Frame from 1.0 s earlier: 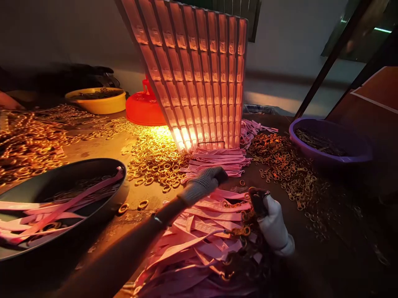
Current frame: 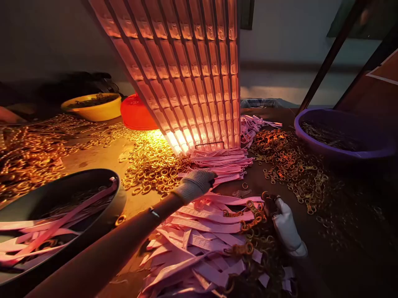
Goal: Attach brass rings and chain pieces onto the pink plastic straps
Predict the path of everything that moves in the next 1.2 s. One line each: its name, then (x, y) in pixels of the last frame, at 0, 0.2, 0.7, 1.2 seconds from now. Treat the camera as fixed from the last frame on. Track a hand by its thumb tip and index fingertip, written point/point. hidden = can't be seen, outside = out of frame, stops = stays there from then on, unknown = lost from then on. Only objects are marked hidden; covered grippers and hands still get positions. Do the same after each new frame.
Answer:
brass clasp with rings: (266, 199) (267, 198) (258, 198) (239, 218)
right hand: (268, 204)/(263, 197) (269, 204)/(263, 198) (262, 210)/(250, 201) (251, 220)/(247, 230)

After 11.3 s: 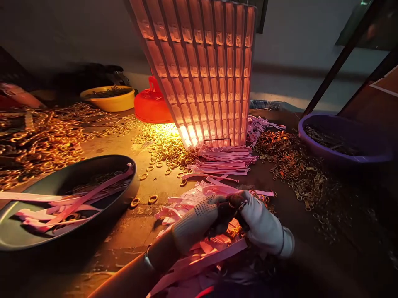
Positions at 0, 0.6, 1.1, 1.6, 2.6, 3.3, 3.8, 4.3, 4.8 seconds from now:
handful of brass rings: (222, 217) hidden hidden hidden hidden hidden hidden (217, 213) (225, 206)
brass clasp with rings: (236, 203) (240, 209) (236, 206) (258, 167) (236, 200) (234, 205) hidden hidden hidden
left hand: (233, 208)/(228, 214) (230, 215)/(230, 224) (232, 213)/(230, 219) (230, 185)/(231, 185) (233, 208)/(230, 213) (230, 210)/(231, 219) unknown
right hand: (241, 218)/(229, 203) (253, 224)/(249, 224) (244, 218)/(246, 220) (253, 170)/(251, 168) (246, 211)/(242, 210) (244, 214)/(242, 217) unknown

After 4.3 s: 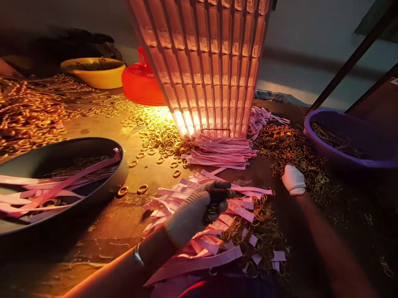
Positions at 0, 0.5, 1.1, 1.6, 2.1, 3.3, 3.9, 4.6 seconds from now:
handful of brass rings: (211, 212) (220, 204) (218, 223) (222, 212) hidden (184, 174) (204, 217) hidden
pink plastic strap: hidden hidden hidden hidden (217, 165) (207, 175) (223, 197) (206, 231)
brass clasp with rings: hidden (254, 188) (246, 190) (244, 193) hidden (224, 195) (228, 189) (235, 198)
left hand: (227, 193)/(226, 188) (226, 192)/(230, 188) (238, 197)/(231, 209) (241, 195)/(233, 202) (218, 181)/(218, 181) (190, 158)/(192, 157) (225, 189)/(216, 196) (229, 201)/(229, 209)
right hand: (284, 173)/(284, 173) (261, 198)/(250, 187) (244, 205)/(237, 186) (241, 205)/(248, 206) (241, 159)/(240, 161) (222, 192)/(225, 194) (236, 197)/(233, 196) (244, 207)/(239, 207)

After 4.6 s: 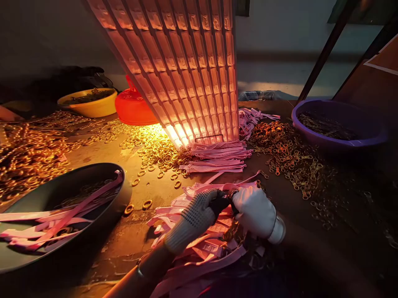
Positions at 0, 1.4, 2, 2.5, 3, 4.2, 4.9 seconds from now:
handful of brass rings: hidden (195, 227) (213, 224) (214, 238) (215, 240) (215, 242) (196, 209)
brass clasp with rings: hidden hidden (251, 180) (232, 210) (233, 212) (233, 213) (244, 164)
left hand: (227, 200)/(227, 208) (213, 204)/(219, 193) (226, 200)/(237, 200) (235, 209)/(232, 222) (227, 215)/(225, 223) (227, 212)/(224, 223) (210, 189)/(215, 189)
right hand: (242, 204)/(238, 205) (286, 161)/(283, 163) (258, 184)/(248, 175) (239, 202)/(242, 209) (241, 221)/(233, 210) (239, 218)/(231, 208) (247, 172)/(241, 170)

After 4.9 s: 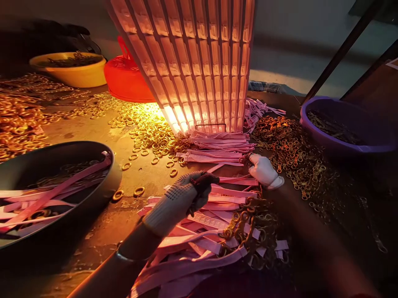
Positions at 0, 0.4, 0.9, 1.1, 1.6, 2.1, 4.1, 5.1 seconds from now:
handful of brass rings: (196, 203) (203, 190) (200, 188) (191, 186) (195, 219) hidden hidden hidden
pink plastic strap: (216, 162) (213, 160) (213, 161) (211, 200) (214, 277) (224, 270) (221, 194) hidden
brass clasp with rings: (247, 158) (239, 154) (237, 175) (245, 225) (237, 226) (233, 206) (246, 179) hidden
left hand: (213, 183)/(217, 183) (214, 180)/(218, 178) (205, 172)/(208, 171) (199, 168)/(202, 166) (215, 191)/(214, 206) (230, 218)/(229, 223) (224, 177)/(229, 173) (226, 199)/(228, 199)
right hand: (249, 168)/(244, 165) (236, 154)/(240, 158) (235, 175)/(238, 183) (248, 227)/(243, 231) (247, 208)/(231, 199) (241, 208)/(239, 213) (251, 182)/(250, 183) (226, 200)/(231, 196)

